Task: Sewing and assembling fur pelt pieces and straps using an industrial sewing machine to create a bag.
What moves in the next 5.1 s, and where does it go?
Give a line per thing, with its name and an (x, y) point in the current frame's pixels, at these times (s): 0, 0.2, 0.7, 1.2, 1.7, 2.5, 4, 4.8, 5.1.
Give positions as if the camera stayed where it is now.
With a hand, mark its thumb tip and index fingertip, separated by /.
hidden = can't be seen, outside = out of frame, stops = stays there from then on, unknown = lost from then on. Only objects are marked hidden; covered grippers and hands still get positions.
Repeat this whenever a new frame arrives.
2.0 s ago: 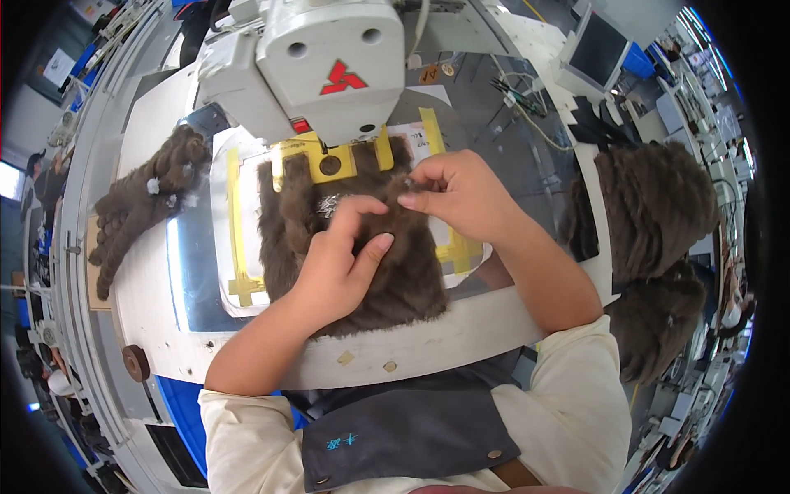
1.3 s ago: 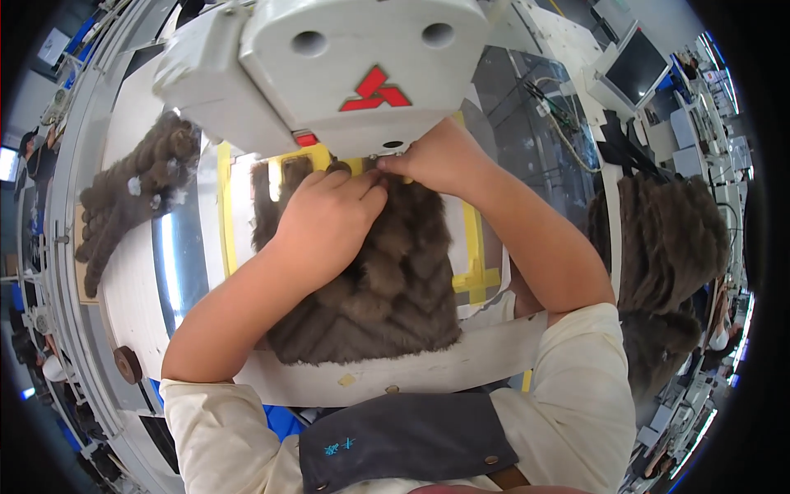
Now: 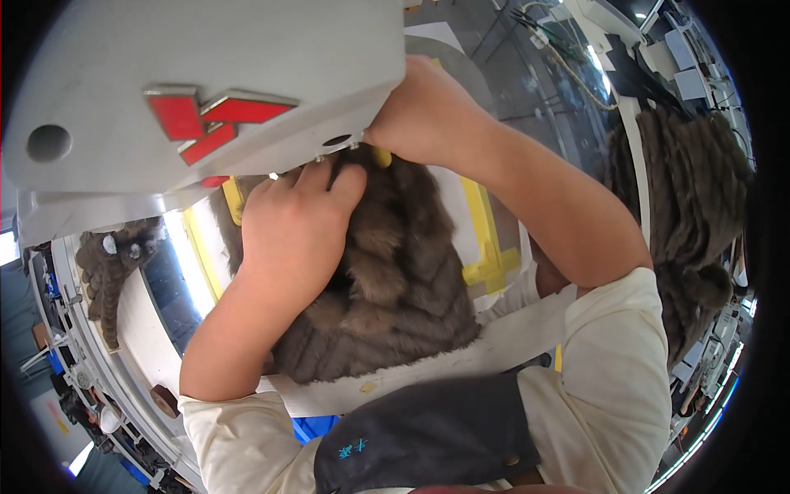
brown fur bag panel: (377, 290) (372, 288) (359, 295) (363, 293) (363, 293) (380, 289) (397, 270) (357, 270) (361, 270)
brown fur strap: (374, 287) (375, 284) (384, 283) (387, 282) (387, 281) (402, 277) (409, 254) (357, 260) (350, 273)
left hand: (332, 197)/(338, 188) (332, 196)/(338, 186) (345, 202)/(341, 191) (346, 202)/(344, 189) (344, 204)/(342, 188) (349, 241)/(362, 190) (340, 218)/(343, 162) (305, 223)/(325, 180) (311, 228)/(325, 181)
right hand: (363, 120)/(366, 111) (394, 144)/(375, 135) (413, 179)/(382, 166) (403, 174)/(392, 164) (404, 172)/(391, 166) (417, 167)/(385, 148) (429, 107)/(405, 89) (396, 164)/(354, 158) (396, 171)/(354, 165)

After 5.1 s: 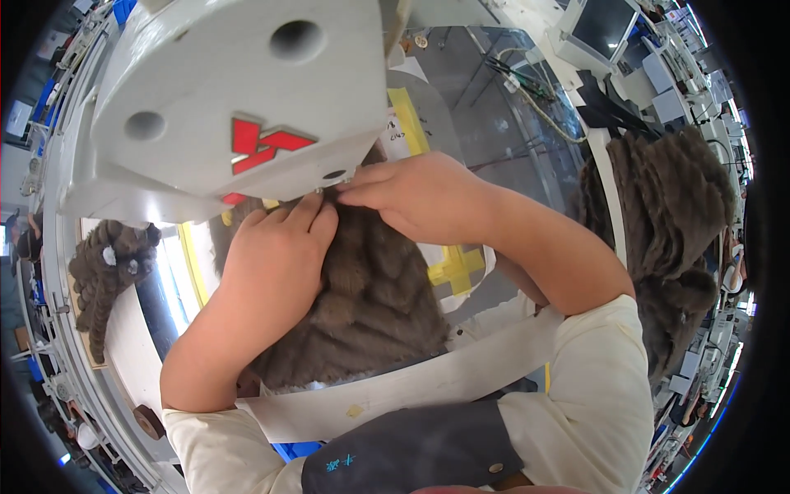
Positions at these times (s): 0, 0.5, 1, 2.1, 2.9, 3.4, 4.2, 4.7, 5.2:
brown fur bag panel: (352, 294) (347, 300) (363, 305) (394, 280) (541, 301) (686, 307) (676, 289) (670, 286) (665, 339)
brown fur strap: (342, 296) (347, 306) (365, 318) (387, 274) (534, 294) (684, 315) (682, 289) (678, 285) hidden
left hand: (307, 254)/(322, 212) (312, 291)/(326, 233) (327, 305)/(342, 239) (351, 319)/(340, 307) (410, 363)/(423, 315) (400, 336)/(417, 297) (395, 320)/(412, 287) (397, 317)/(416, 285) (398, 310)/(406, 278)
right hand: (385, 205)/(347, 199) (386, 219)/(356, 216) (397, 226)/(371, 222) (427, 209)/(434, 164) (599, 271)/(600, 251) (734, 273)/(735, 269) (698, 289)/(701, 280) (695, 267)/(696, 267) (687, 200)/(688, 196)

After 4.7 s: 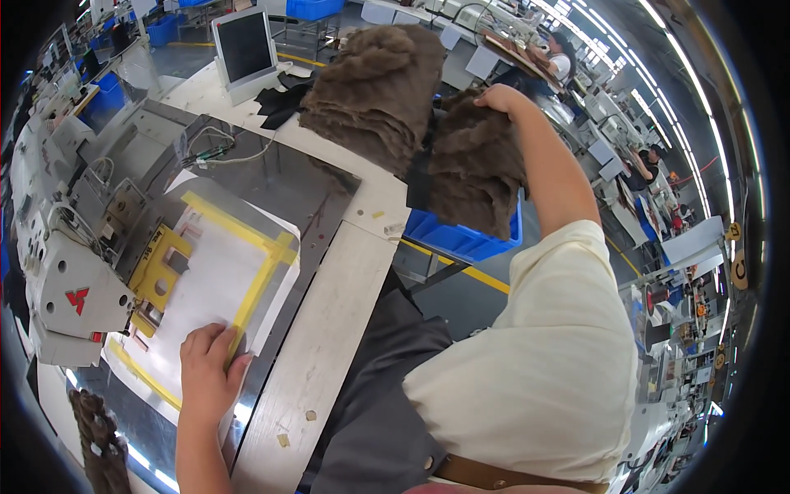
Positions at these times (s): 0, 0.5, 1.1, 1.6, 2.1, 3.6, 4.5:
brown fur bag panel: (476, 138) (459, 160) stops
brown fur bag panel with black tabs: hidden hidden outside outside outside outside (162, 399)
left hand: (246, 361)/(231, 333) (243, 356)/(225, 333) outside outside outside outside outside/(155, 488)
right hand: (475, 104)/(480, 102) (338, 92)/(343, 88) (239, 317)/(246, 299) (234, 315)/(243, 298) (236, 314)/(244, 296) (245, 327)/(249, 311) (192, 378)/(114, 326)

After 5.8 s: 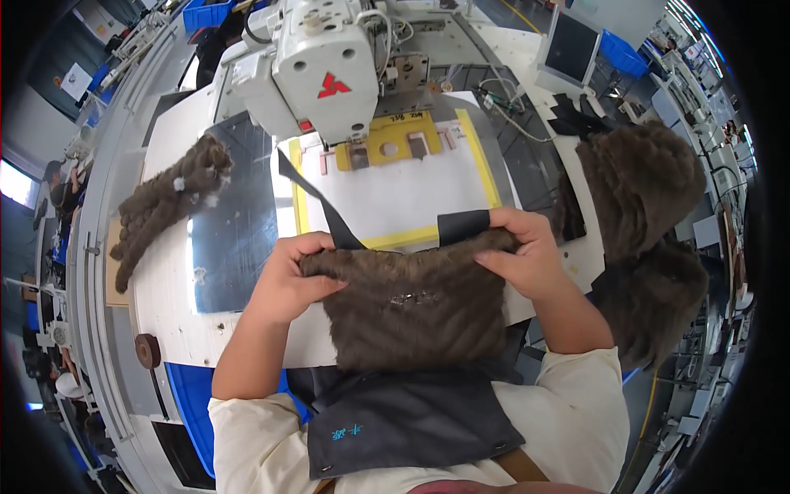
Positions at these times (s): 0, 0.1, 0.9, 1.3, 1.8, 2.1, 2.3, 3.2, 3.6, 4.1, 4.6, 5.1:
brown fur bag panel with black tabs: (416, 306) (415, 313) (410, 298) (411, 298) (408, 258) (408, 259) (411, 262) (415, 257) (410, 252) (404, 230) (401, 242) (405, 243)
left hand: (341, 282)/(342, 261) (337, 287)/(348, 267) (359, 193)/(362, 191) (323, 181)/(316, 195) (316, 140)/(309, 143) (312, 168)/(301, 159) (334, 200)/(322, 184) (341, 204)/(334, 185) (336, 219)/(333, 198) (331, 188)/(329, 172) (324, 191)/(318, 176) (322, 195)/(325, 179)
right hand: (476, 257)/(471, 225) (472, 272)/(465, 240) (430, 197)/(428, 186) (449, 172)/(462, 182) (446, 132)/(451, 137) (464, 151)/(472, 131) (463, 186)/(465, 164) (452, 183)/(461, 168) (455, 199)/(456, 181) (448, 170)/(447, 156) (445, 168)/(442, 143) (449, 172)/(445, 154)

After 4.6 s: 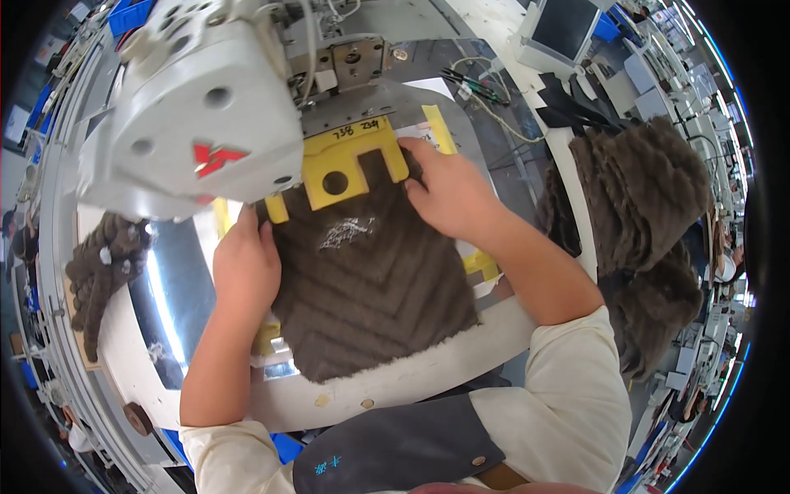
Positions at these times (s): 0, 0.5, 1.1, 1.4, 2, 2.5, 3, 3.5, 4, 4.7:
brown fur bag panel with black tabs: (367, 274) (372, 276) (372, 277) (370, 280) (371, 278) (371, 279) (378, 275) (380, 269) (390, 267) (383, 252)
left hand: (263, 229)/(253, 208) (261, 239)/(260, 217) (258, 240)/(256, 222) (255, 245)/(253, 227) (260, 239)/(258, 231) (263, 241)/(261, 232) (273, 240)/(267, 219) (273, 231)/(266, 211) (286, 243)/(279, 218) (282, 227)/(272, 199)
right hand: (413, 184)/(408, 148) (420, 190)/(412, 164) (419, 183)/(412, 147) (417, 197)/(416, 161) (420, 191)/(414, 148) (418, 193)/(414, 159) (430, 186)/(417, 153) (429, 181)/(417, 150) (442, 182)/(433, 157) (433, 169)/(420, 140)

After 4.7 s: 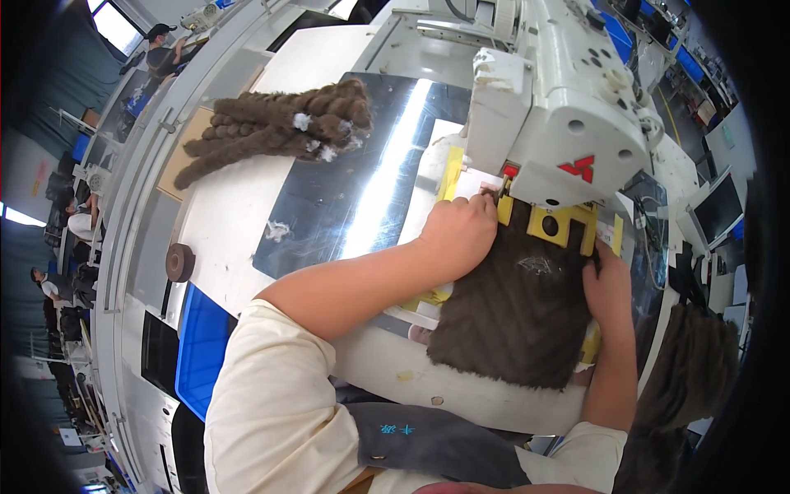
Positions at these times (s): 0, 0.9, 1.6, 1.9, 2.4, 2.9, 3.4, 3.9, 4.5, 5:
brown fur bag panel with black tabs: (518, 296) (514, 288) (519, 284) (518, 317) stops
brown fur strap: (241, 151) (241, 151) (260, 170) (437, 250) (563, 259) (546, 290) (579, 307) (595, 322) (589, 310) (602, 311)
left hand: (476, 224)/(482, 199) (348, 162)/(346, 150) (287, 170)/(290, 152) (511, 276)/(521, 262) (479, 229)/(491, 204) (504, 280)/(513, 269) (511, 298)/(528, 261) (501, 333)/(509, 289) (494, 302)/(530, 282) (496, 299)/(526, 276)
right hand: (594, 263)/(597, 236) (590, 261)/(595, 232) (595, 270)/(606, 237) (540, 315)/(554, 262) (662, 305)/(665, 288) (549, 301)/(556, 284) (577, 310)/(586, 290) (548, 319)/(555, 308) (548, 328)/(552, 299) (528, 325)/(539, 311)

